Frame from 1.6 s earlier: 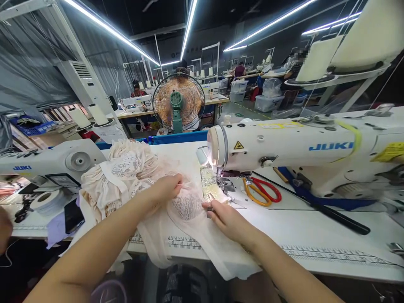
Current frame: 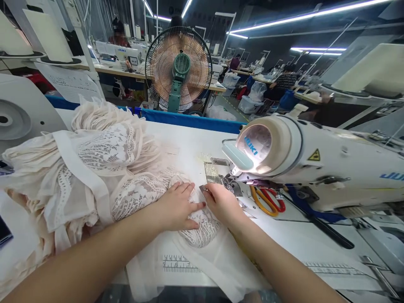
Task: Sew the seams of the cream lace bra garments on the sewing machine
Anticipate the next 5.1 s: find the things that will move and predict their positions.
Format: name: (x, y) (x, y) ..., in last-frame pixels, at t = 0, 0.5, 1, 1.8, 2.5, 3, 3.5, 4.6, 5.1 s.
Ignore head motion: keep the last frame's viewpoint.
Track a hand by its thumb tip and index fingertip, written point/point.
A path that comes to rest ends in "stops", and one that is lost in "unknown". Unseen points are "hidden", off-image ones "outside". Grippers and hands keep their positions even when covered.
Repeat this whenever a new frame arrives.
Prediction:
cream lace bra: (201, 227) (200, 228) (199, 229) (200, 229) (200, 230) (202, 229) (203, 231) (206, 230) (208, 233)
small metal thread snips: (204, 189) (198, 190) (205, 202) (207, 203) (206, 202) (215, 207) (210, 208) (226, 221) (218, 215)
left hand: (200, 229)/(204, 204) (200, 228)/(204, 206) (201, 229)/(205, 205) (200, 229)/(206, 205) (200, 229)/(205, 205) (208, 228)/(205, 209) (210, 241)/(211, 218) (209, 241)/(213, 216) (213, 247)/(217, 218)
right hand: (207, 192)/(206, 195) (204, 194)/(202, 197) (216, 207)/(211, 209) (219, 211)/(215, 213) (218, 210)/(214, 212) (224, 211)/(222, 215) (220, 211)/(216, 212) (240, 229)/(232, 231) (231, 223)/(225, 226)

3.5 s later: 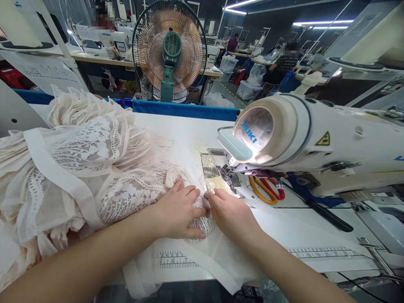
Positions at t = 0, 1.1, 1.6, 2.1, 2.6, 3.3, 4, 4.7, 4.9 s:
cream lace bra: (201, 224) (204, 223) (206, 225) (208, 224) (209, 224) (208, 223) (209, 222) (200, 232) (198, 223)
small metal thread snips: (206, 202) (223, 214) (215, 208) (216, 208) (227, 216) (219, 210) (224, 214) hidden hidden
left hand: (206, 236)/(207, 212) (206, 236)/(210, 209) (209, 242)/(214, 212) (208, 241)/(216, 219) (210, 241)/(217, 218) (209, 239)/(217, 218) (207, 239)/(216, 219) (206, 242)/(212, 225) (209, 242)/(204, 231)
right hand: (217, 204)/(213, 205) (238, 221)/(229, 223) (229, 216)/(222, 218) (226, 214)/(220, 214) (244, 225)/(235, 227) (236, 220)/(228, 220) (240, 224)/(231, 226) (274, 209)/(263, 206) (229, 213)/(221, 213)

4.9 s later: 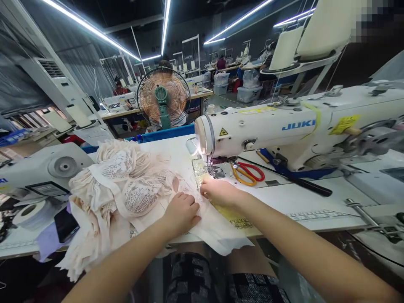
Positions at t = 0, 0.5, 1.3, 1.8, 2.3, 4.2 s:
cream lace bra: (189, 206) (190, 201) (177, 215) (182, 214) (185, 211) (186, 194)
left hand: (198, 217)/(195, 211) (199, 211)/(196, 211) (179, 233)/(178, 236) (192, 236)/(190, 244) (162, 227)/(181, 232) (182, 202)/(185, 206)
right hand: (211, 196)/(207, 198) (213, 195)/(212, 196) (216, 179)/(215, 181) (200, 227)/(208, 235) (208, 214)/(208, 221) (203, 207)/(202, 210)

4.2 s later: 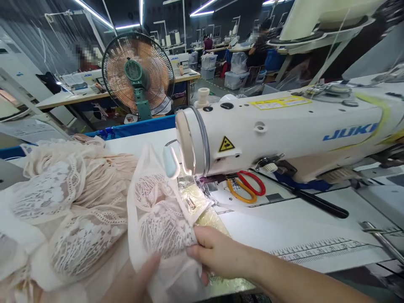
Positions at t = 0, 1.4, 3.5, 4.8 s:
cream lace bra: (164, 226) (168, 240) hidden (164, 257)
left hand: (157, 246)/(164, 238) (181, 233)/(185, 231) unknown
right hand: (187, 252)/(186, 256) (200, 236)/(198, 228) (244, 217)/(242, 216) (227, 212)/(236, 219)

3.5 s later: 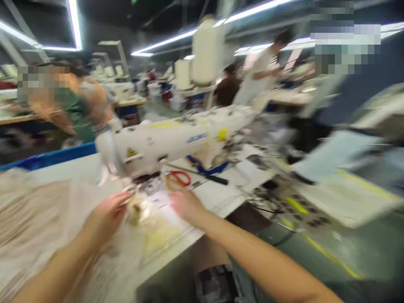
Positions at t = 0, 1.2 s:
right hand: (172, 210)/(173, 210) (164, 211)/(170, 215)

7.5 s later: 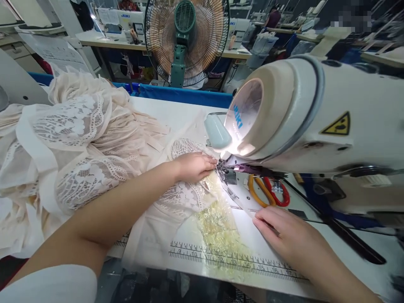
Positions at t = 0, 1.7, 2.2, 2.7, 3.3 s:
wooden-handled awl: (297, 178) hidden (234, 199) (221, 206) (217, 206)
left hand: (210, 173)/(217, 167) (209, 174)/(208, 174) (206, 178)/(212, 178) (206, 178)/(214, 168) (207, 176)/(210, 169)

